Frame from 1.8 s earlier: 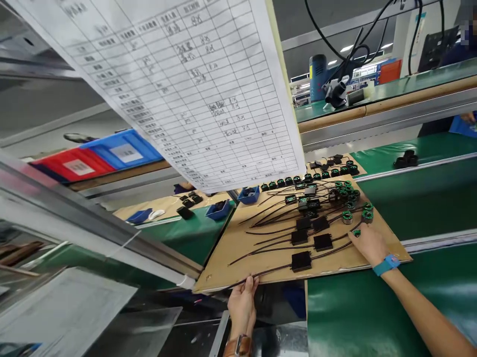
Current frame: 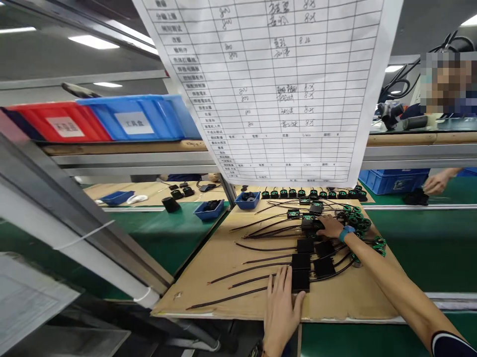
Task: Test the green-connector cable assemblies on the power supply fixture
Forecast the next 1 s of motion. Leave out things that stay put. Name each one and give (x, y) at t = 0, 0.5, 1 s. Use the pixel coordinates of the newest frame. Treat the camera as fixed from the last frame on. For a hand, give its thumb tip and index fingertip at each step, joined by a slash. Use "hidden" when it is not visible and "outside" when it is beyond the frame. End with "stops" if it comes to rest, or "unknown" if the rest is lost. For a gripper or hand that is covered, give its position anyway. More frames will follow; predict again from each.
right hand: (318, 232)/(317, 218) (323, 205)/(329, 216) (317, 212)/(326, 215)

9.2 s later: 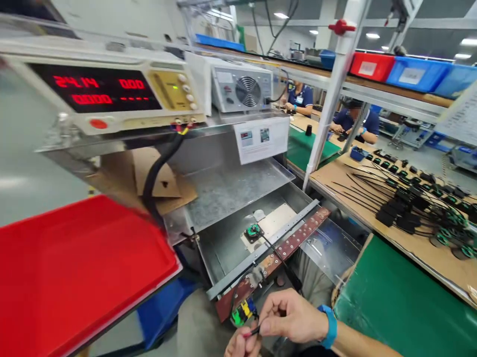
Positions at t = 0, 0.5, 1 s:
right hand: (261, 335)/(265, 328) (247, 350)/(254, 355) (245, 318)/(248, 329)

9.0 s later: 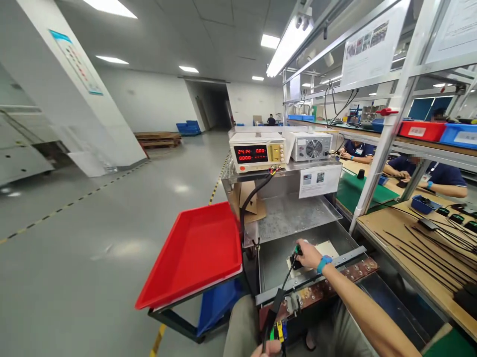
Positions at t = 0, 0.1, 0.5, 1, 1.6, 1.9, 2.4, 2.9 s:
black cable assembly with green connector: (277, 302) (271, 295) (296, 298) (325, 302) (322, 308) (317, 298) (336, 318) (321, 312)

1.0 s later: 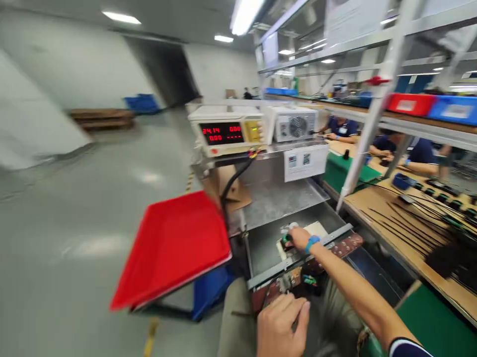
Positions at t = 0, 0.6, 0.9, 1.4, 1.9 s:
black cable assembly with green connector: (312, 280) (310, 287) (304, 281) (323, 298) (308, 295)
right hand: (289, 241)/(292, 236) (282, 244)/(289, 239) (285, 241)/(288, 243) (291, 277)/(288, 292) (289, 331)/(290, 336)

